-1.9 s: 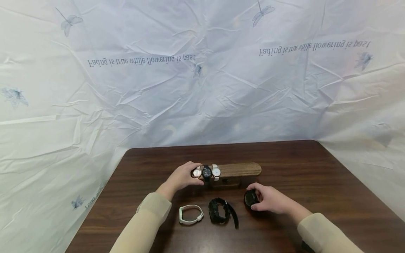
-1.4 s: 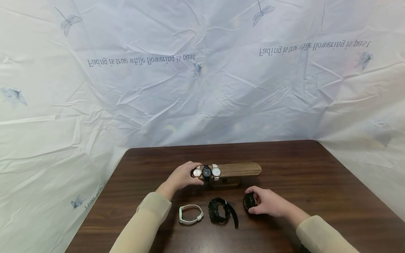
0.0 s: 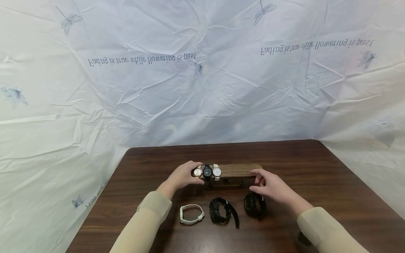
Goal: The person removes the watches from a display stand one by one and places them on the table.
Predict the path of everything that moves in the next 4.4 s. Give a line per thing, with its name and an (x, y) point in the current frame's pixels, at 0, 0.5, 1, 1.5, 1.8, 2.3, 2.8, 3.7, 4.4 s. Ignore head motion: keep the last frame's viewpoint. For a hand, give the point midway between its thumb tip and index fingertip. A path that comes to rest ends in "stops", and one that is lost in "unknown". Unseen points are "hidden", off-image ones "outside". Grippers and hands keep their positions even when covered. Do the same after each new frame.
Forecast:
right hand: (252, 182) (250, 171) (250, 170) (247, 171) stops

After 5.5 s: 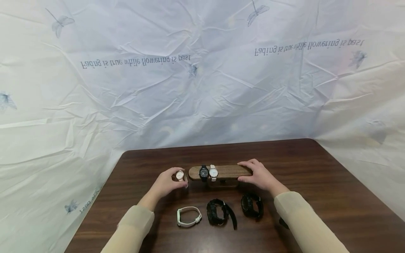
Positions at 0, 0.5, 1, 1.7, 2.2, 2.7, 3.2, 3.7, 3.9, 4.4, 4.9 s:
rose-gold watch with pale strap: (180, 176) (178, 178) (177, 182) (177, 188) (180, 195) (184, 206) (185, 209) (188, 216) (188, 220) (189, 226) (191, 233)
left hand: (186, 179) (183, 180) (181, 184) (180, 190) (182, 197) (185, 207) (184, 211) (185, 220) (185, 225) (187, 231) (187, 238)

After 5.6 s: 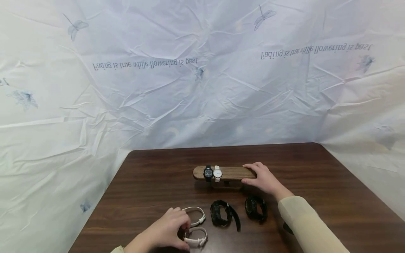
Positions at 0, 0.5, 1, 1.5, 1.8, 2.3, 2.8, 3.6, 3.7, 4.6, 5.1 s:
rose-gold watch with pale strap: (196, 237) (195, 239) (201, 248) outside stops
black square-faced watch: (208, 173) (208, 173) (208, 173) (208, 173) (208, 173) (208, 173) (208, 173) (208, 173) (208, 173) (208, 173) (217, 182)
left hand: (189, 244) (188, 245) outside (192, 243) (191, 232) (190, 217) (195, 211) (200, 188) (202, 187) (213, 184) (218, 185)
right hand: (245, 175) (245, 175) (249, 178) (250, 178) (250, 178) (250, 178) (254, 182) stops

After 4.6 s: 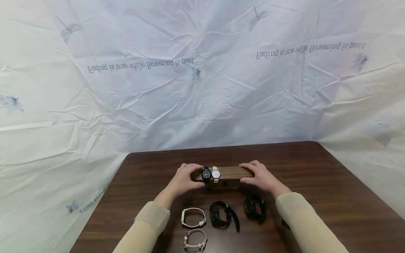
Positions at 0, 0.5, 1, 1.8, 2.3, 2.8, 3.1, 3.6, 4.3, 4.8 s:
black square-faced watch: (206, 174) (206, 175) (206, 175) (206, 175) (197, 165) (199, 174) (198, 175) (195, 171) (191, 168) (193, 174)
left hand: (205, 176) (209, 177) (211, 178) (210, 177) (201, 167) (203, 176) (202, 177) (200, 173) (194, 170) (197, 176)

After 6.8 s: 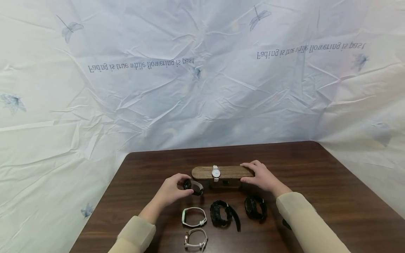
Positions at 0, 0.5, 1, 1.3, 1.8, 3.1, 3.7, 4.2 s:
black square-faced watch: (192, 186) (198, 192) (204, 196) (209, 200) (215, 208) (223, 228) (225, 235) (226, 242)
left hand: (193, 187) (198, 194) (202, 197) (205, 201) (210, 210) (220, 228) (221, 235) (221, 242)

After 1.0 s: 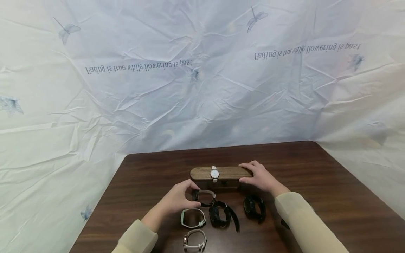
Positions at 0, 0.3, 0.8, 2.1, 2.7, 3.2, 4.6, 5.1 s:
black square-faced watch: (203, 197) (208, 201) (215, 209) (223, 228) (224, 236) (225, 242) stops
left hand: (201, 199) (204, 202) (209, 211) (219, 229) (220, 236) (220, 242) (218, 222) (217, 206)

